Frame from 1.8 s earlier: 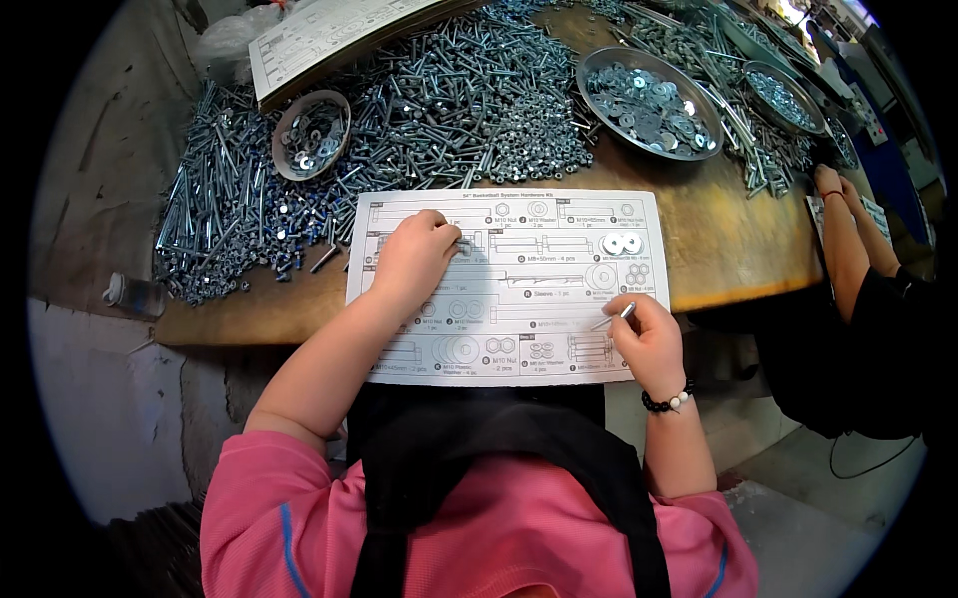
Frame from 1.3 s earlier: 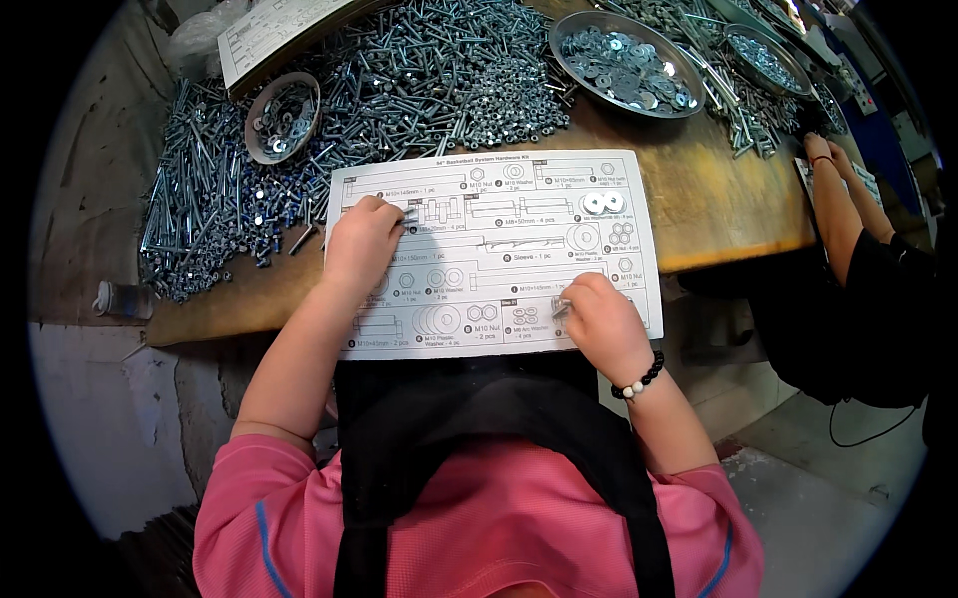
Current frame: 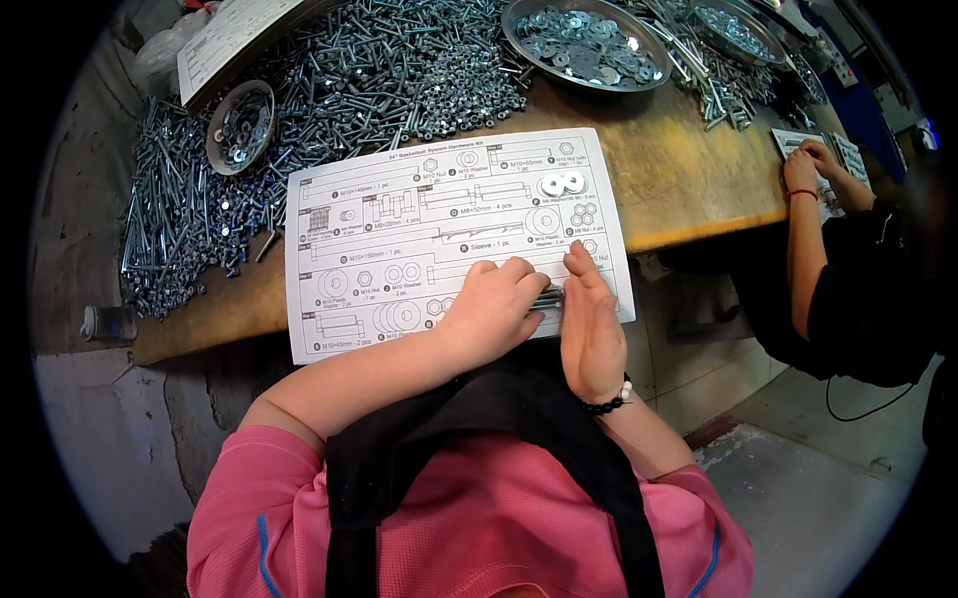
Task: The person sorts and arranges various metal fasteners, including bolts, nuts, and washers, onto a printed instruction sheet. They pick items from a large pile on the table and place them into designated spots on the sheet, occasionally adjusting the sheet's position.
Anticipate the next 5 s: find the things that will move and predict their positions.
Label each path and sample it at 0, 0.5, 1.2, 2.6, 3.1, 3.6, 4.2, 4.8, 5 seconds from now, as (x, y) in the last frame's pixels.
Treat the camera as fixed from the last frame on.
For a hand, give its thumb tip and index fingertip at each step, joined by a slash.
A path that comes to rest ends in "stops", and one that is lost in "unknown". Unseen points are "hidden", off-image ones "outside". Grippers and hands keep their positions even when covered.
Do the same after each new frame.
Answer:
bunch of short steel bolts: (548, 299) (542, 298) hidden hidden hidden hidden (528, 302) stops
bunch of blue-tipped bolts: hidden hidden hidden hidden (250, 277) (252, 277) (378, 209) (400, 202) (381, 213)
left hand: (536, 319)/(544, 286) (533, 321)/(540, 281) (248, 276)/(232, 256) (228, 279)/(216, 263) (258, 281)/(247, 269) (255, 285)/(249, 273) (379, 219)/(378, 204) (403, 185)/(403, 181) (370, 200)/(371, 183)
right hand: (609, 293)/(572, 255) (640, 290)/(602, 234) (377, 247)/(360, 232) (272, 218)/(270, 217) (264, 230)/(267, 227) (259, 252)/(265, 246) (415, 192)/(419, 189) (432, 221)/(436, 203) (429, 227)/(441, 214)

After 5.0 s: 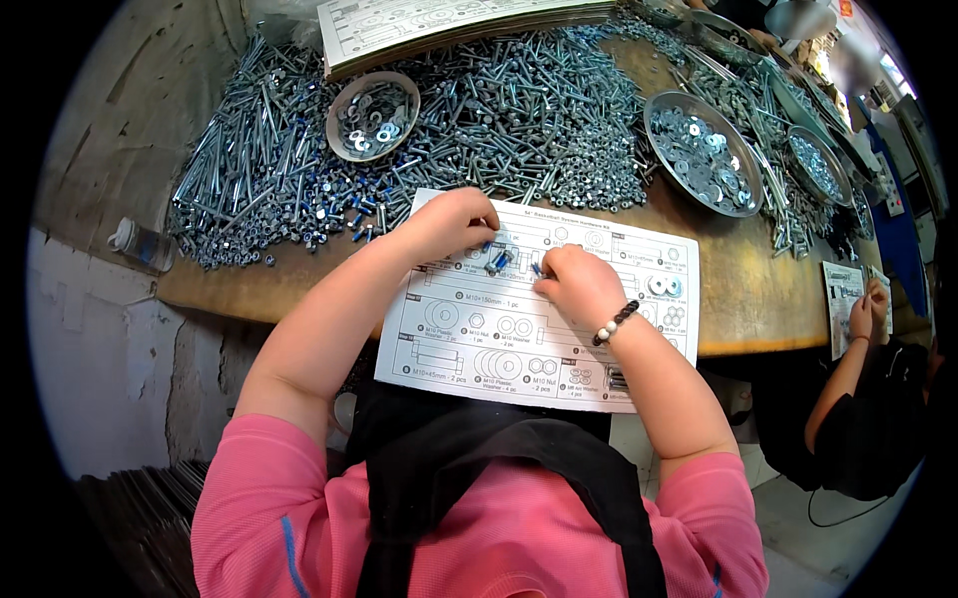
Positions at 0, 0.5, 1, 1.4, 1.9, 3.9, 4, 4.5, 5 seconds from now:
long steel bolt: hidden hidden hidden hidden hidden (519, 199) (553, 200) (606, 294) (589, 338)
bunch of blue-tipped bolts: (498, 259) (521, 260) stops
left hand: (489, 242)/(493, 226) (524, 275)/(526, 245) (526, 272)/(529, 239) (276, 201)/(266, 184) (242, 174)/(232, 184) (445, 226)/(447, 212) (444, 223)/(445, 212) stops
right hand: (538, 287)/(551, 277) (542, 276)/(544, 274) (553, 279)/(552, 270) (546, 284)/(539, 265) (521, 292)/(514, 272) (576, 218)/(579, 212) (599, 225)/(604, 219) (650, 316)/(654, 307) (635, 350)/(639, 343)

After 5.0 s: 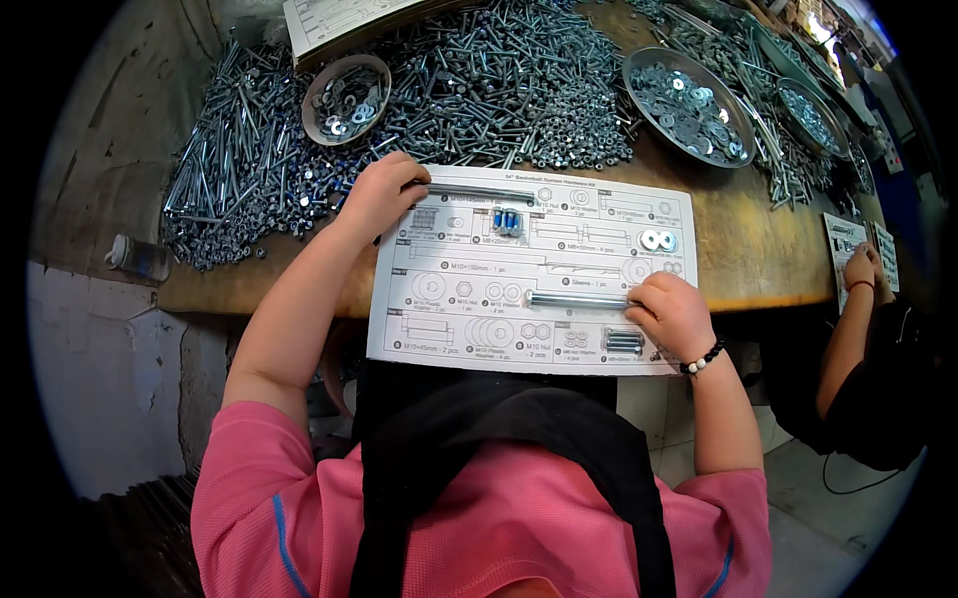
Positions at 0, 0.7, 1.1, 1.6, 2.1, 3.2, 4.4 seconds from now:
left hand: (423, 191)/(425, 181) (518, 307)/(525, 289) (512, 291)/(518, 255) (278, 225)/(251, 208) (315, 259)/(296, 231) (321, 269)/(315, 243) (320, 252)/(319, 246)
right hand: (633, 310)/(637, 303) (660, 308)/(660, 305) (659, 302)/(662, 294) (609, 277)/(606, 265) (542, 272)/(538, 260) (357, 248)/(354, 243) (356, 260)/(353, 256)

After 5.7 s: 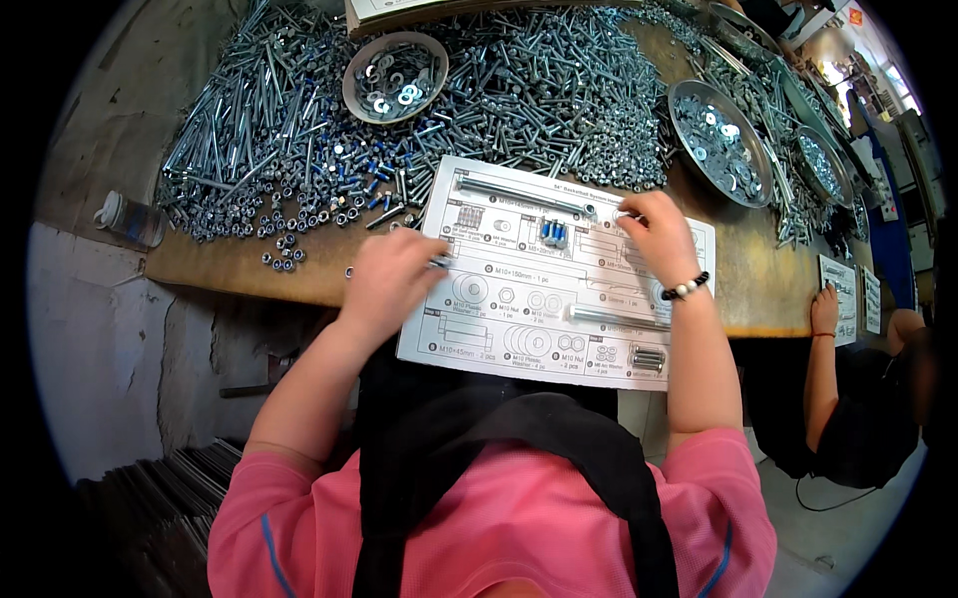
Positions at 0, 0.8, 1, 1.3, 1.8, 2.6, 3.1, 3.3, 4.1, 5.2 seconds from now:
steel lock nut: (632, 215) (689, 322) (689, 322) (689, 322) (689, 322) (689, 322) (689, 322) (689, 322) (689, 322) hidden
pair of steel lock nuts: (440, 260) (490, 285) (567, 333) (571, 344) stops
pair of flat washers: hidden hidden hidden hidden hidden (395, 79) (549, 177) (547, 199) (554, 291) (544, 303)
flat steel washer: hidden hidden hidden hidden hidden hidden (557, 178) (615, 193) (626, 218) (626, 218)
left hand: (436, 275)/(439, 250) (491, 301)/(494, 280) (551, 342)/(560, 324) (562, 353)/(576, 325) (396, 107)/(394, 85) (397, 83)/(393, 78) (542, 187)/(541, 176) (541, 209)/(539, 199) (537, 296)/(548, 283) (478, 256)/(495, 241)
right hand: (620, 221)/(623, 212) (696, 323)/(702, 305) (697, 320)/(704, 300) (694, 321)/(700, 304) (650, 301)/(651, 281) (608, 274)/(604, 256) (563, 181)/(569, 175) (616, 194)/(619, 195) (585, 289)/(575, 281) (579, 288)/(562, 279)

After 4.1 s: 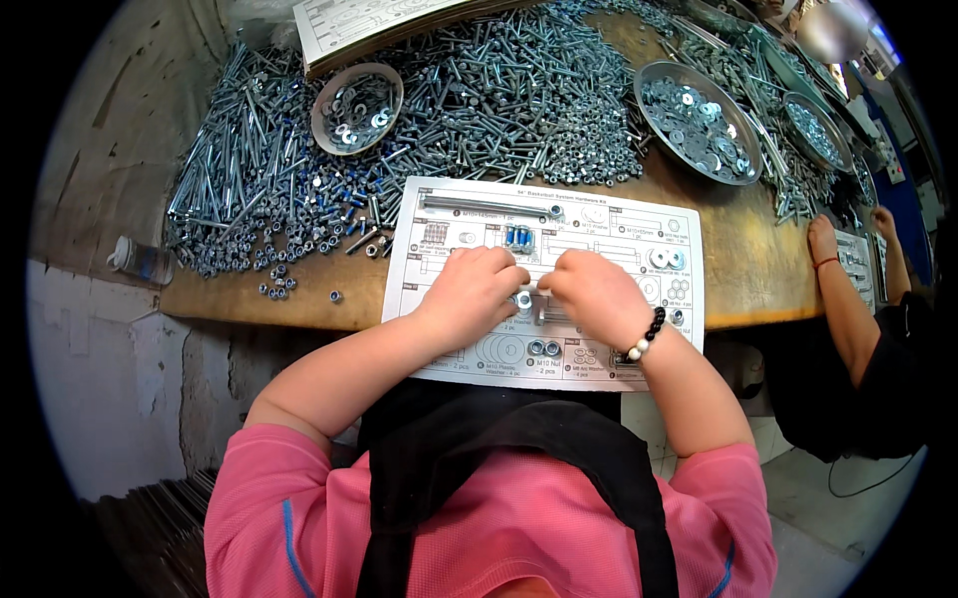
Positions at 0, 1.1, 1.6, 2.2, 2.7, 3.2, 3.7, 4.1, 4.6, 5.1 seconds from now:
small bowl of washers: (356, 109) (356, 109) (356, 109) (356, 109) (358, 117) (313, 131) stops
pair of medium steel bolts: hidden hidden hidden hidden hidden hidden (428, 115) (459, 93) (545, 133) (609, 240)
pair of medium steel bolts: hidden hidden hidden hidden hidden hidden hidden (395, 141) (406, 107) (410, 130)
left hand: (512, 303)/(521, 290) (447, 269)/(460, 253) (363, 198)/(363, 169) (352, 150)/(330, 130) (329, 140)/(338, 145) (279, 152)/(288, 150) (268, 159)/(261, 147) (388, 146)/(395, 126) (406, 115)/(407, 113) (416, 139)/(412, 131)
right hand: (560, 292)/(550, 285) (549, 292)/(531, 285) (479, 210)/(472, 199) (443, 126)/(442, 110) (453, 130)/(442, 114) (426, 125)/(408, 110) (446, 125)/(428, 118) (460, 96)/(456, 94) (533, 136)/(523, 125) (605, 242)/(605, 233)

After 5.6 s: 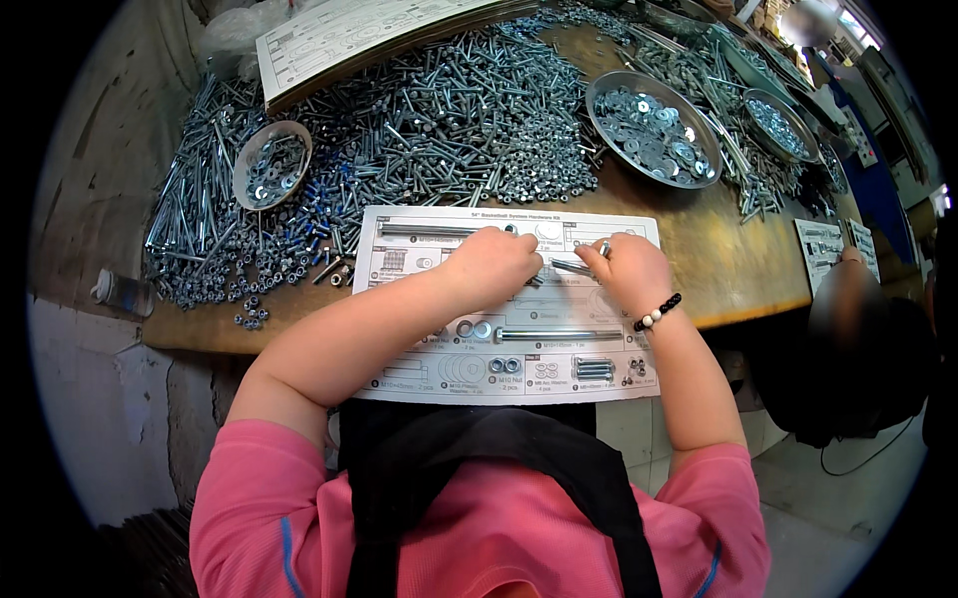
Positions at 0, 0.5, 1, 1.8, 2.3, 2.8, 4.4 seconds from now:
left hand: (520, 272)/(524, 264) (530, 272)/(533, 260) (522, 281)/(520, 271) (522, 270)/(522, 261) (379, 210)/(380, 189) (367, 224)/(375, 206) (360, 222)/(375, 198)
right hand: (578, 257)/(598, 265) (565, 260)/(569, 251) (576, 276)/(577, 262) (578, 276)/(579, 260) (667, 293)/(670, 277) (668, 352)/(673, 332) (643, 381)/(652, 371)

